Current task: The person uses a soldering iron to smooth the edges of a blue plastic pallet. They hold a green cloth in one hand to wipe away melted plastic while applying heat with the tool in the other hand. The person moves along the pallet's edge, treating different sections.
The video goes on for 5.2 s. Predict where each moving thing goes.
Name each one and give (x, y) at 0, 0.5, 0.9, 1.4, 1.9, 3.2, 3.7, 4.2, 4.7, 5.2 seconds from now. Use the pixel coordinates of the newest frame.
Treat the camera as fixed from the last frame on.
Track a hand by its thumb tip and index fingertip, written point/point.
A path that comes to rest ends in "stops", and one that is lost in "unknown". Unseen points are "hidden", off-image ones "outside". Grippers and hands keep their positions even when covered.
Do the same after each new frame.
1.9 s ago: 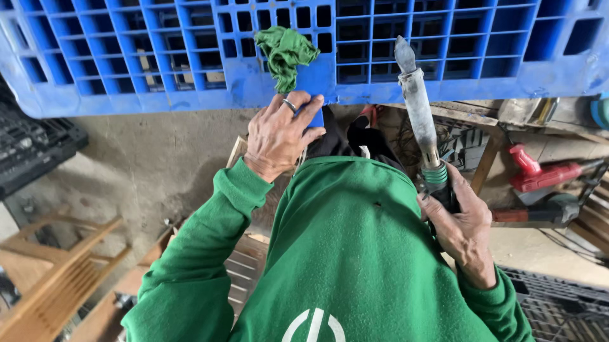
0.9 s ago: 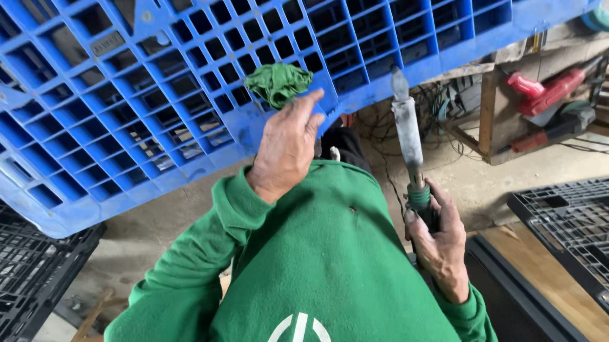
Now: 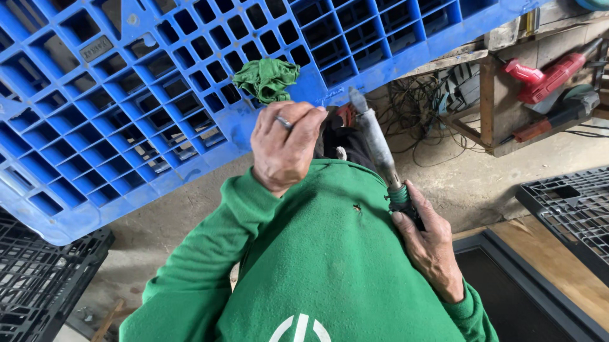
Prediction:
soldering iron with green handle: (384, 163) (374, 167) (359, 168) (350, 158) (348, 158) (350, 153) (346, 159) (339, 157) (343, 153) (347, 151)
small flat blue plastic piece: (318, 112) (312, 118) (306, 117) (304, 110) (303, 108) (299, 110) (296, 110) (296, 106) (306, 101) (299, 102)
left hand: (318, 119)/(320, 111) (317, 141)/(319, 121) (307, 137)/(302, 116) (303, 133)/(301, 114) (302, 133)/(300, 111) (297, 133)/(295, 114) (294, 132)/(292, 115) (295, 128)/(295, 109) (300, 123)/(301, 105) (297, 126)/(296, 107)
right hand: (396, 215)/(409, 181) (387, 217)/(397, 183) (373, 220)/(383, 185) (357, 209)/(371, 175) (351, 211)/(367, 176) (358, 203)/(372, 167) (359, 208)/(370, 172) (347, 210)/(361, 173) (345, 209)/(364, 176) (354, 202)/(370, 165)

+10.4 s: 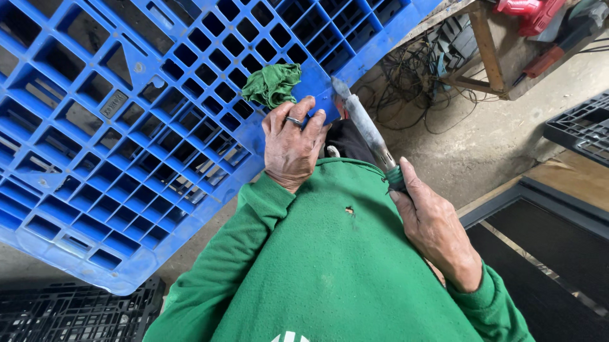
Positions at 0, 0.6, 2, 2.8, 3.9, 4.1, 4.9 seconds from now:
soldering iron with green handle: (376, 143) (383, 142) (392, 143) (386, 140) (395, 136) (393, 132) (385, 138)
right hand: (394, 198)/(405, 158) (399, 195)/(409, 156) (426, 187)/(423, 145) (418, 187)/(418, 146) (422, 185)/(426, 142) (425, 185)/(429, 143) (417, 182)/(416, 141)

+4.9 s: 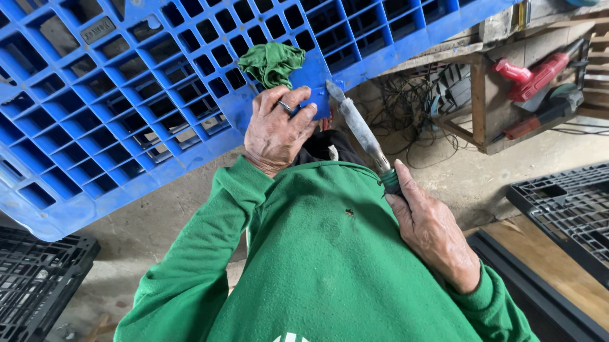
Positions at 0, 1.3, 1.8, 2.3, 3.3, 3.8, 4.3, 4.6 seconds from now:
small flat blue plastic piece: (317, 105) (318, 104) (317, 103) (318, 101) (302, 99) (304, 93) (309, 91) (312, 89)
left hand: (314, 127)/(313, 109) (315, 126)/(313, 108) (315, 125)/(314, 106) (311, 124)/(315, 100) (298, 98)/(291, 94) (301, 89)/(293, 87) (308, 87)/(297, 86) (313, 84)/(300, 86)
right hand: (390, 198)/(400, 157) (389, 196)/(405, 155) (388, 200)/(400, 159) (382, 202)/(397, 166) (388, 197)/(401, 159) (384, 201)/(395, 162) (377, 208)/(390, 168) (378, 208)/(391, 169)

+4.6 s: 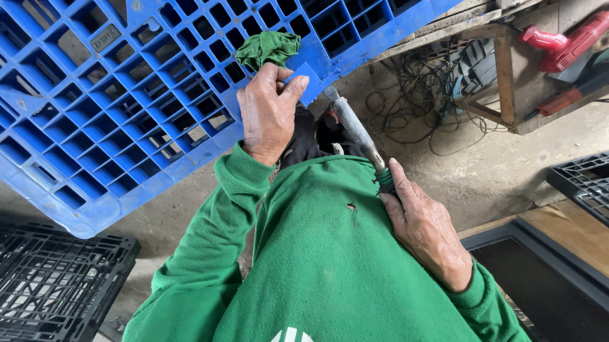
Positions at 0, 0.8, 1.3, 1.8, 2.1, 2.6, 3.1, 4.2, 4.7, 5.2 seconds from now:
soldering iron with green handle: (365, 146) (367, 144) (381, 144) (379, 146) (379, 143) (378, 142) (375, 141) (367, 130) (385, 127) (411, 137)
small flat blue plastic piece: (305, 84) (304, 83) (302, 82) (303, 83) (303, 84) (299, 85) (302, 85) (299, 70) (299, 75) (308, 83)
left hand: (305, 78)/(293, 82) (304, 77)/(297, 84) (300, 75)/(293, 80) (300, 74)/(293, 80) (300, 76)/(291, 81) (300, 84)/(279, 64) (308, 105)/(306, 77) (303, 95)/(302, 73) (305, 100)/(304, 78) (315, 107)/(309, 81)
right hand: (382, 199)/(393, 158) (381, 197)/(394, 157) (394, 199)/(408, 161) (397, 199)/(407, 164) (397, 193)/(405, 157) (397, 193)/(406, 153) (393, 197)/(402, 160) (382, 185)/(393, 146) (407, 183)/(419, 140) (421, 196)/(439, 154)

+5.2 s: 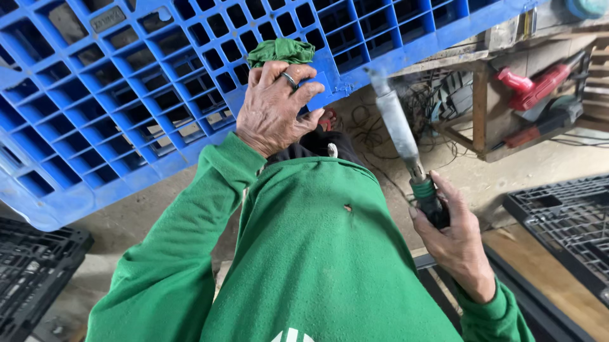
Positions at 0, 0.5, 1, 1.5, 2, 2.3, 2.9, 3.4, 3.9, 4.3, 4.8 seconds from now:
soldering iron with green handle: (409, 155) (410, 140) (420, 131) (423, 133) (410, 143) (404, 152) (387, 174) (374, 179) (370, 169) (366, 157) (361, 149)
small flat blue plastic piece: (317, 90) (322, 91) (323, 92) (326, 93) (326, 94) (329, 94) (359, 85) (370, 86) (369, 79) (365, 68) (360, 61)
left hand: (321, 115)/(319, 89) (324, 115)/(326, 95) (325, 118)/(326, 99) (327, 119)/(327, 99) (328, 117)/(328, 98) (332, 118)/(332, 96) (351, 111)/(367, 85) (361, 107)/(378, 80) (359, 106)/(375, 75) (354, 95)/(367, 66) (349, 88)/(359, 62)
right hand: (414, 213)/(434, 173) (440, 187)/(445, 149) (456, 174)/(453, 134) (461, 172)/(457, 137) (443, 183)/(443, 150) (432, 203)/(436, 164) (373, 232)/(399, 202) (355, 237)/(384, 210) (348, 229)/(381, 199) (335, 220)/(381, 190) (331, 212)/(373, 178)

